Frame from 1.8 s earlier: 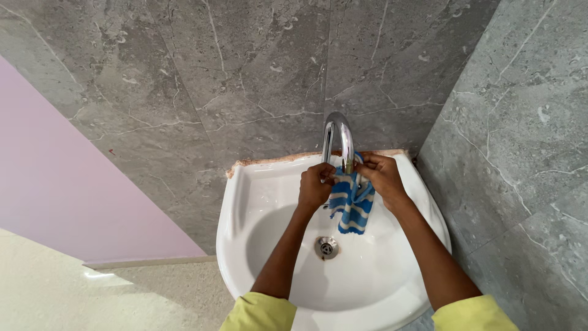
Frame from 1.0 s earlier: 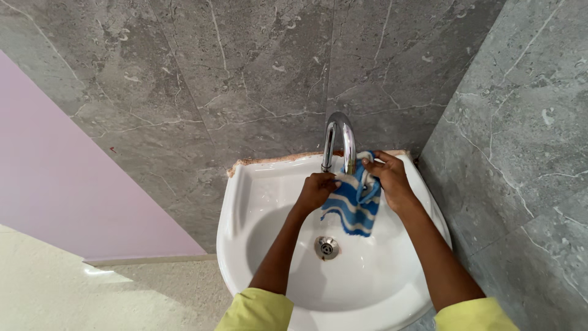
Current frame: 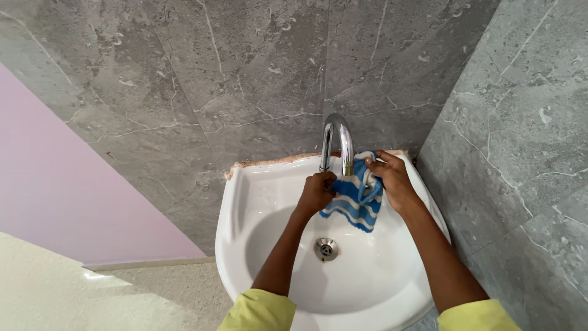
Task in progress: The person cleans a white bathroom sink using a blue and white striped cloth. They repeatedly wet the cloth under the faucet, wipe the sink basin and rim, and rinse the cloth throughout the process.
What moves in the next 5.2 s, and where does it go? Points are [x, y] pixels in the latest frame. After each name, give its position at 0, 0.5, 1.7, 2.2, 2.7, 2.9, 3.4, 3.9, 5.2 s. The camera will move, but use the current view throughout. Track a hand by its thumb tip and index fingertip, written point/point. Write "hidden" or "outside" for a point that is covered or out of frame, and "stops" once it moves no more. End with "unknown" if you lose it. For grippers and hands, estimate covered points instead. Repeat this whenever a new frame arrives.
blue and white striped cloth: [356, 196] [358, 196] [352, 188] [335, 199] [346, 201] [344, 198] [340, 203] [341, 198] [345, 201]
left hand: [338, 194]/[335, 181] [351, 201]/[353, 198] [339, 210]/[334, 204] [327, 191]/[332, 187] [333, 206]/[336, 193] [347, 219]/[340, 188] [330, 209]/[329, 193] [327, 194]/[330, 186] [335, 206]/[335, 189]
right hand: [367, 161]/[363, 158] [374, 166]/[358, 158] [375, 165]/[374, 164] [354, 210]/[356, 213] [351, 201]/[346, 184] [351, 199]/[344, 181] [349, 203]/[351, 198] [350, 206]/[348, 196] [338, 213]/[341, 196]

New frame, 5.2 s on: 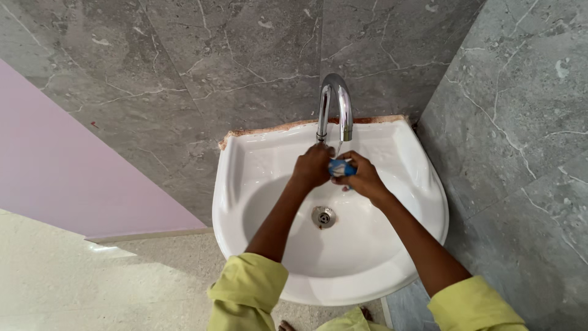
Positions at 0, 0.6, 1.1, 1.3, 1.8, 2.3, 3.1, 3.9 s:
blue and white striped cloth: [341, 168] [331, 157] [333, 152] [333, 153] [342, 153] [341, 152] [344, 165] [406, 193]
left hand: [332, 173]/[331, 156] [328, 166]/[328, 152] [323, 167]/[328, 159] [321, 165]/[327, 158] [328, 150]/[322, 149] [351, 148]/[329, 125] [334, 145]/[327, 131] [321, 161]/[317, 144]
right hand: [334, 181]/[337, 163] [336, 157]/[346, 134] [335, 155]/[338, 129] [337, 153]/[339, 126] [352, 164]/[359, 139] [331, 172]/[341, 148] [337, 167]/[341, 150] [403, 177]/[400, 171]

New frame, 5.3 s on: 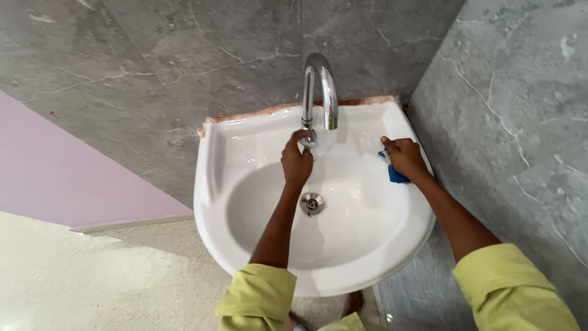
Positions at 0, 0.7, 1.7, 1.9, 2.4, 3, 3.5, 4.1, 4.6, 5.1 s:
blue and white striped cloth: [394, 169] [340, 145] [323, 141] [328, 138] [329, 150] [326, 147] [320, 140] [324, 143] [318, 143] [319, 144]
left hand: [305, 150]/[306, 133] [300, 152]/[302, 130] [334, 154]/[317, 134] [326, 151]/[309, 127] [318, 126]/[321, 133] [305, 138]/[311, 141] [302, 131]/[310, 132] [322, 145]/[312, 114] [290, 123]/[285, 110] [293, 140]/[297, 132]
right hand: [381, 137]/[394, 161] [322, 117]/[333, 134] [332, 129]/[326, 116] [335, 135]/[335, 119] [321, 159]/[319, 128] [310, 146]/[311, 124] [307, 138]/[315, 116] [331, 123]/[318, 126] [316, 125]/[308, 125] [312, 133]/[310, 125]

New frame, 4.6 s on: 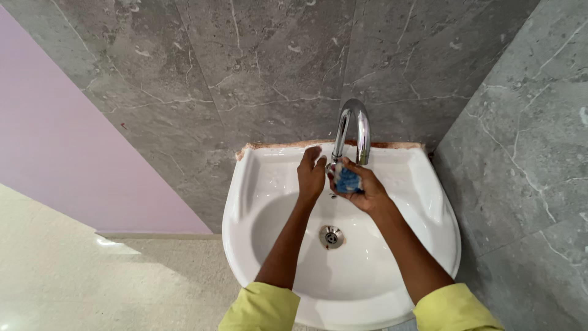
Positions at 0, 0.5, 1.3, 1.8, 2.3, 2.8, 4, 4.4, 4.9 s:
blue and white striped cloth: [346, 178] [348, 180] [315, 173] [280, 181] [265, 190] [308, 175] [355, 176] [347, 172] [355, 179]
left hand: [322, 158]/[319, 145] [321, 173]/[325, 167] [269, 185]/[270, 177] [242, 194]/[245, 186] [236, 198]/[238, 192] [255, 189]/[258, 183] [334, 171]/[333, 168] [361, 183]/[344, 156] [348, 161]/[347, 170]
right hand: [347, 162]/[339, 161] [342, 169]/[341, 161] [308, 160]/[305, 162] [271, 170]/[270, 173] [258, 179]/[255, 183] [301, 157]/[304, 166] [370, 150]/[347, 158] [362, 161]/[347, 154] [364, 164]/[353, 164]

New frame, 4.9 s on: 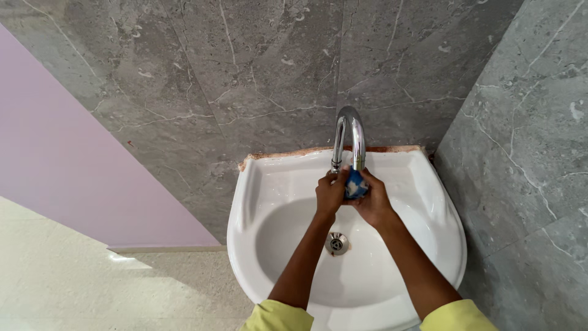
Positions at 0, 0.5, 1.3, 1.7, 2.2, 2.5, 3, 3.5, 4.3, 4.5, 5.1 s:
blue and white striped cloth: [355, 185] [348, 174] [348, 185] [342, 190] [318, 176] [301, 181] [270, 209] [270, 253] [342, 178] [344, 177] [355, 186]
left hand: [346, 167]/[346, 176] [337, 171]/[339, 171] [351, 192]/[343, 170] [342, 193]/[327, 166] [287, 190]/[272, 177] [269, 196]/[257, 186] [250, 203]/[243, 196] [251, 203]/[246, 197] [325, 185]/[319, 168] [347, 187]/[335, 161] [350, 174]/[340, 171]
right hand: [362, 169]/[352, 169] [358, 167]/[349, 164] [352, 165]/[346, 171] [332, 172]/[331, 170] [308, 165]/[308, 167] [290, 167]/[293, 174] [259, 197]/[259, 203] [263, 234]/[262, 245] [359, 161]/[342, 158] [357, 169]/[346, 161] [360, 163]/[347, 164]

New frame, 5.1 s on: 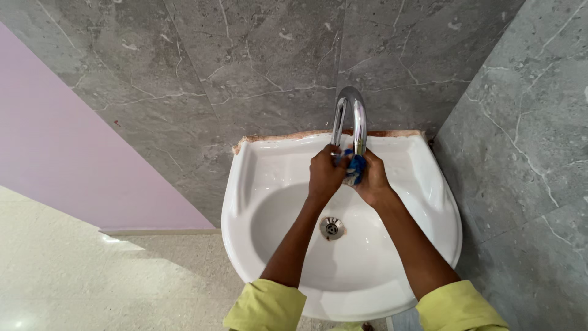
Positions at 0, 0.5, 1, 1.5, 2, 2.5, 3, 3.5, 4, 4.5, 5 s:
blue and white striped cloth: [354, 167] [350, 164] [348, 158] [353, 155] [341, 167] [307, 179] [267, 255] [355, 282] [424, 251] [383, 202] [347, 162]
left hand: [349, 156]/[339, 152] [336, 150]/[341, 146] [347, 169]/[343, 143] [359, 163]/[345, 148] [325, 165]/[313, 144] [276, 181]/[272, 172] [254, 206]/[256, 204] [297, 213]/[297, 214] [322, 223]/[322, 223] [323, 212]/[321, 207] [350, 174]/[335, 150]
right hand: [360, 144]/[346, 145] [349, 145]/[345, 159] [365, 140]/[344, 151] [362, 150]/[350, 144] [341, 152]/[340, 149] [304, 163]/[303, 163] [260, 236]/[259, 246] [343, 262]/[349, 270] [416, 230]/[419, 245] [392, 184]/[382, 190] [371, 158]/[363, 146]

